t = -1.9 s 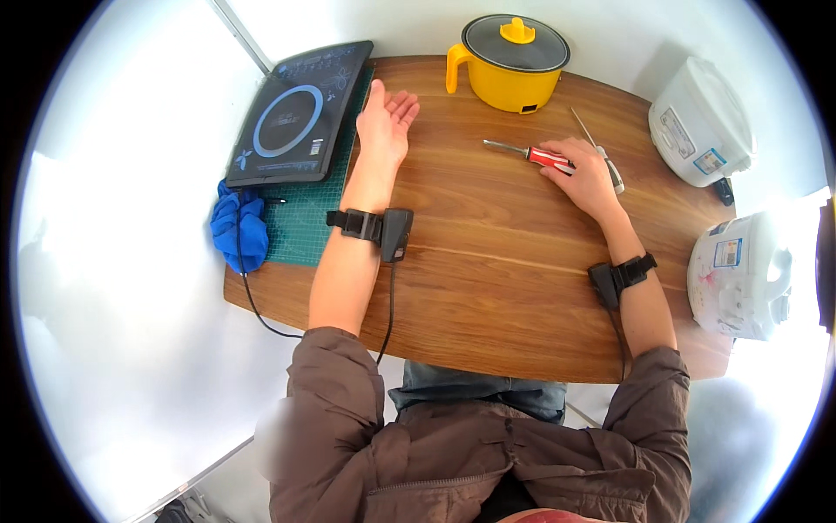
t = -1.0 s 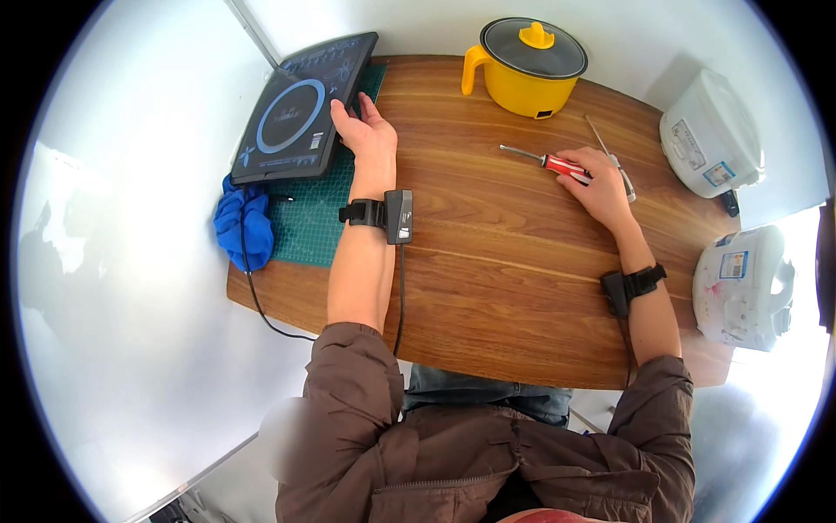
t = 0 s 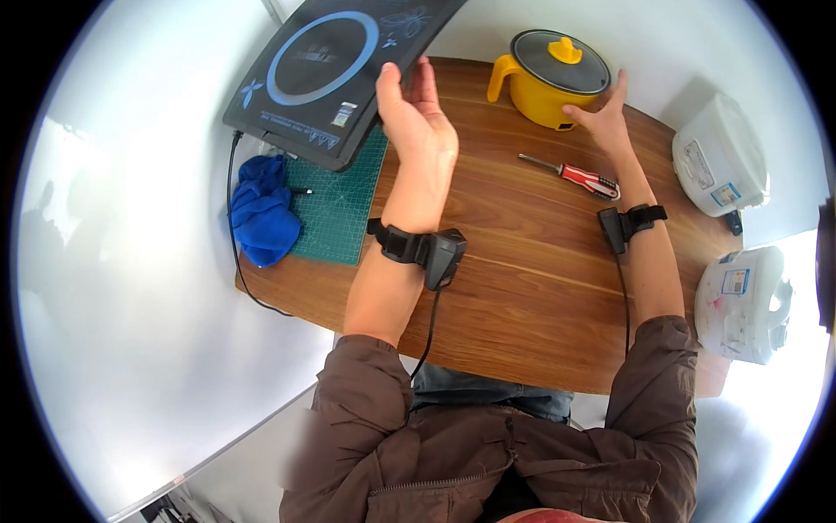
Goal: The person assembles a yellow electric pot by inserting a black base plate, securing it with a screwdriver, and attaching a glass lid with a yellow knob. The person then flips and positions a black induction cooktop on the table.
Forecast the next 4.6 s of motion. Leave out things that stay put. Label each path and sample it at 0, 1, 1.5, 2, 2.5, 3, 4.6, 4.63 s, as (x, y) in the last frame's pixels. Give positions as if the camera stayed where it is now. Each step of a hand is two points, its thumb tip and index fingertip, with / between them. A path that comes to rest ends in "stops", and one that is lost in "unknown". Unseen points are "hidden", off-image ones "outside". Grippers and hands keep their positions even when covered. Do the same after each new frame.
black induction cooktop: (333, 59) (320, 63) (311, 67) (308, 66) (306, 69) (310, 64) (572, 131) (574, 131)
yellow electric pot with glass lid: (556, 80) (501, 70) (487, 72) (472, 79) (442, 74) (419, 71) (359, 71) (359, 71)
left hand: (385, 66)/(394, 62) (383, 60)/(395, 55) (374, 59)/(385, 55) (373, 59)/(384, 56) (372, 57)/(382, 55) (371, 56)/(382, 54) (595, 188)/(599, 180) (593, 188)/(596, 177)
right hand: (561, 104)/(616, 73) (529, 87)/(541, 64) (526, 85)/(529, 77) (498, 96)/(498, 88) (458, 103)/(449, 93) (431, 114)/(432, 90) (644, 177)/(633, 163) (643, 180)/(633, 164)

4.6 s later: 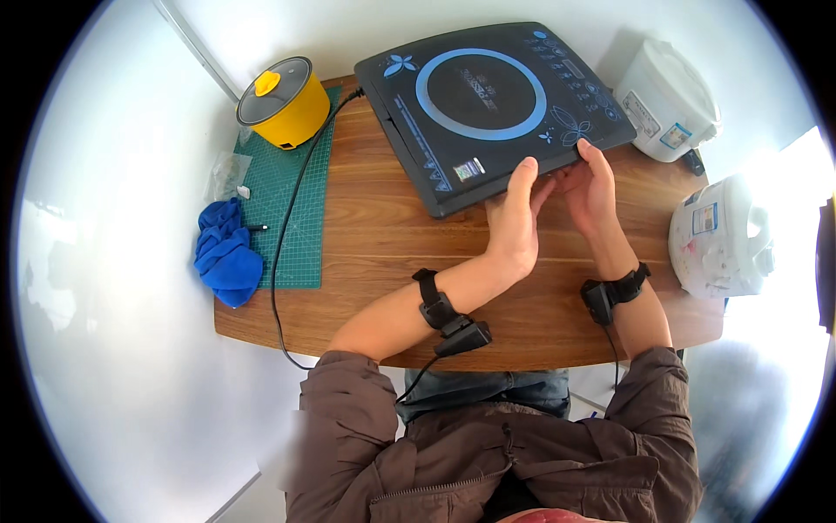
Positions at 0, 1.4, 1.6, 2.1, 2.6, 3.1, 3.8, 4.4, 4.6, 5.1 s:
black induction cooktop: (494, 110) (502, 115) (503, 117) (505, 116) (512, 108) (507, 78) (516, 97) (501, 109) (501, 122) (486, 146)
left hand: (527, 161)/(531, 150) (476, 160)/(488, 159) (480, 165)/(489, 160) (481, 162)/(495, 162) (425, 104)/(479, 128) (379, 106)/(367, 94) (398, 113)/(395, 106) (365, 119)/(389, 119) (364, 120)/(385, 123) (369, 119)/(376, 136)
right hand: (582, 142)/(570, 130) (607, 179)/(608, 153) (617, 176)/(615, 150) (600, 155)/(608, 118) (602, 163)/(626, 127) (636, 142)/(646, 119) (635, 89)/(626, 86) (618, 95)/(602, 94) (605, 100)/(595, 106) (580, 119)/(570, 134)

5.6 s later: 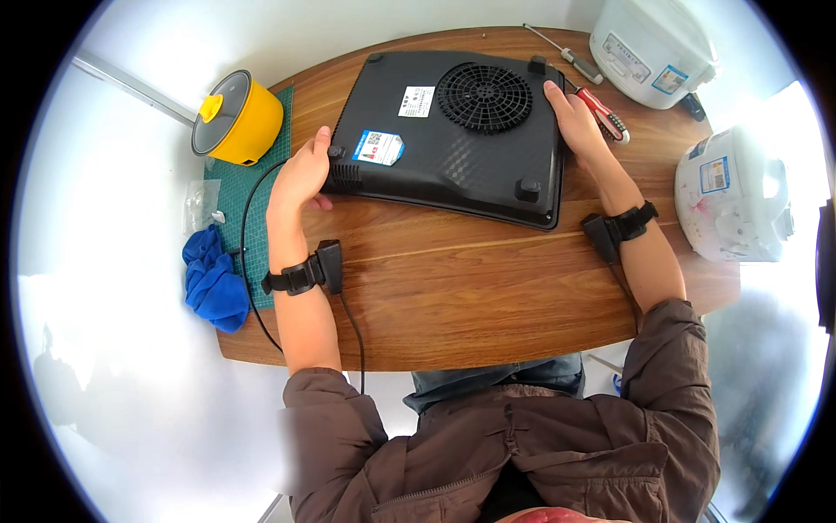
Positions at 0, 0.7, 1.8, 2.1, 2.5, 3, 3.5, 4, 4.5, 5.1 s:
red and white screwdriver: (594, 106) (594, 106) (594, 106) (588, 107) (633, 98) (655, 200) (609, 236) (599, 228) (580, 214) (597, 238)
left hand: (321, 126)/(327, 150) (321, 126)/(327, 154) (331, 133)/(324, 149) (350, 119)/(344, 114) (458, 144)/(458, 125) (476, 134)/(468, 111) (448, 127)/(443, 110) (435, 129)/(443, 110) (438, 135)/(439, 113) (450, 137)/(447, 106)
right hand: (546, 82)/(547, 108) (542, 92)/(562, 117) (552, 90)/(564, 103) (594, 95)/(608, 89) (619, 68)/(628, 55) (636, 139)/(633, 91) (578, 157)/(575, 117) (573, 157)/(570, 117) (555, 147)/(538, 92) (565, 138)/(544, 100)

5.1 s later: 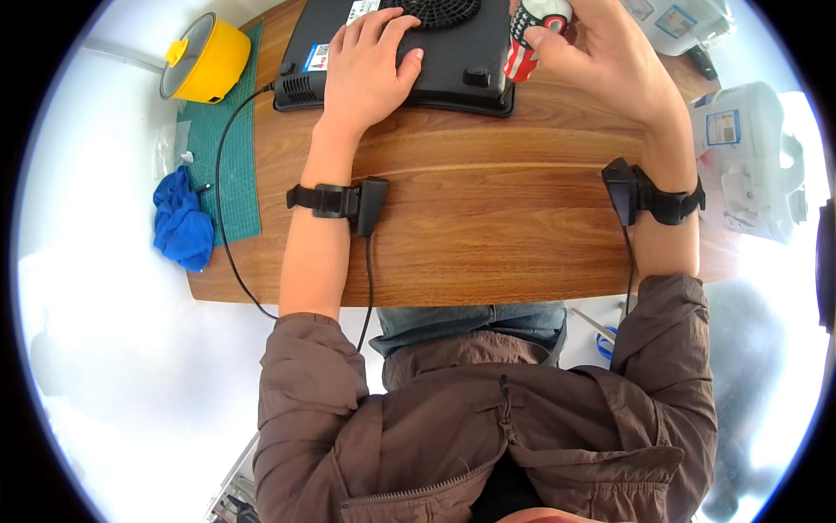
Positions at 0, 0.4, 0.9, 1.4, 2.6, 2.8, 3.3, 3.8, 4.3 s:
red and white screwdriver: (526, 51) (521, 43) (504, 29) (496, 35) (511, 28) (511, 26) (507, 25) (508, 26) (504, 32)
left hand: (418, 51)/(415, 20) (437, 49)/(418, 18) (430, 25)/outside (431, 27)/outside (429, 24)/outside stops
right hand: (540, 35)/outside (529, 26)/outside (486, 11)/outside (497, 24)/outside (502, 18)/outside (489, 17)/outside outside outside outside

